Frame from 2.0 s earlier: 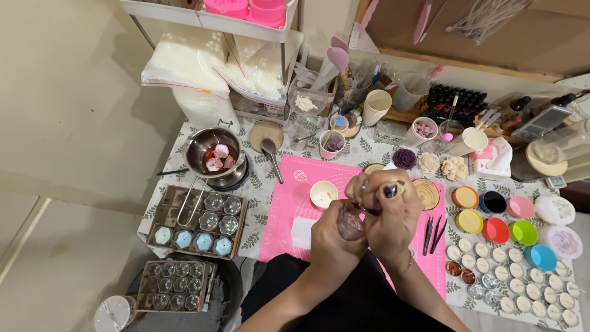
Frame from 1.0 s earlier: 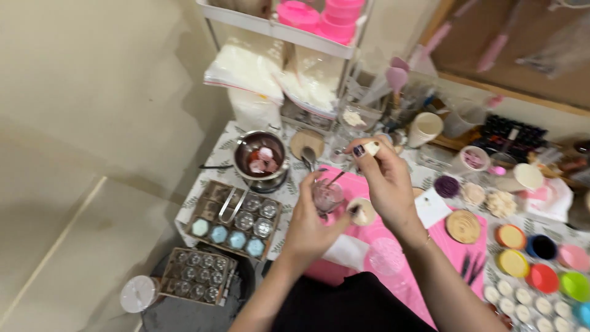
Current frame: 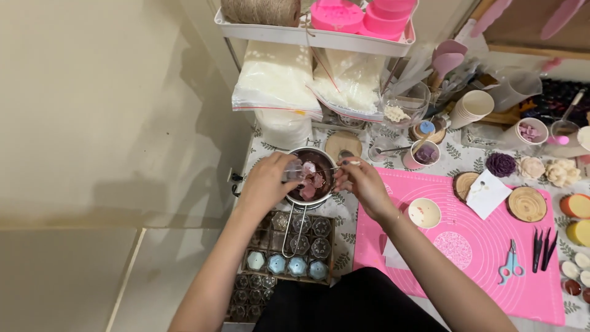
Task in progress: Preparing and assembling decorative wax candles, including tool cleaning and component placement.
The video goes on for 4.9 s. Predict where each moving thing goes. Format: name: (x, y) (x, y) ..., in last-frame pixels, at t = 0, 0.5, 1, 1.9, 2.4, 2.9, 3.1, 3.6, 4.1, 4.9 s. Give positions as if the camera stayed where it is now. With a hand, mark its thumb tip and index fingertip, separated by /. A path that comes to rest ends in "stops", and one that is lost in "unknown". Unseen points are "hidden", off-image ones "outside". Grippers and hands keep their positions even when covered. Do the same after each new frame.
clear plastic candle cup: (293, 172) (290, 179) (296, 183) (294, 177) (293, 179) (279, 182) (279, 186) (273, 188) (275, 240) hidden
gold spoon with white handle: (336, 167) (336, 187) (332, 183) (317, 190) (318, 191) (325, 196) (325, 202) (336, 205) (345, 188) (346, 196)
left hand: (295, 187)/(293, 161) (295, 197)/(289, 163) (301, 199)/(298, 166) (301, 194)/(295, 165) (301, 191)/(289, 167) (287, 195)/(277, 167) (287, 202)/(278, 173) (284, 205)/(271, 176) (285, 247)/(272, 228) (286, 246)/(270, 225)
right hand: (348, 165)/(341, 165) (349, 194)/(341, 187) (346, 193)/(337, 190) (327, 205)/(315, 191) (324, 210)/(315, 195) (332, 212)/(325, 195) (339, 225)/(333, 207) (343, 224)/(338, 206) (359, 202)/(352, 191) (354, 210)/(348, 198)

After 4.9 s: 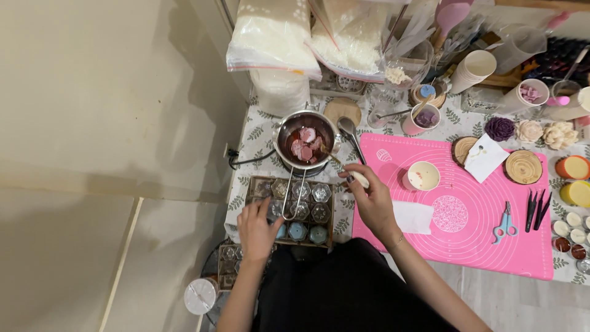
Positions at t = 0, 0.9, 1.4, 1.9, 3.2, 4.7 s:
gold spoon with white handle: (343, 167) (330, 169) (326, 165) (331, 163) (320, 169) (298, 173)
left hand: (283, 220)/(266, 200) (275, 203)/(267, 192) (256, 178)/(251, 155) (244, 188)/(218, 161) (331, 175)/(339, 169) (296, 181)/(307, 183)
right hand: (351, 180)/(345, 169) (339, 188)/(333, 173) (339, 186)/(332, 170) (342, 181)/(336, 167) (355, 184)/(340, 182) (340, 181)/(337, 171)

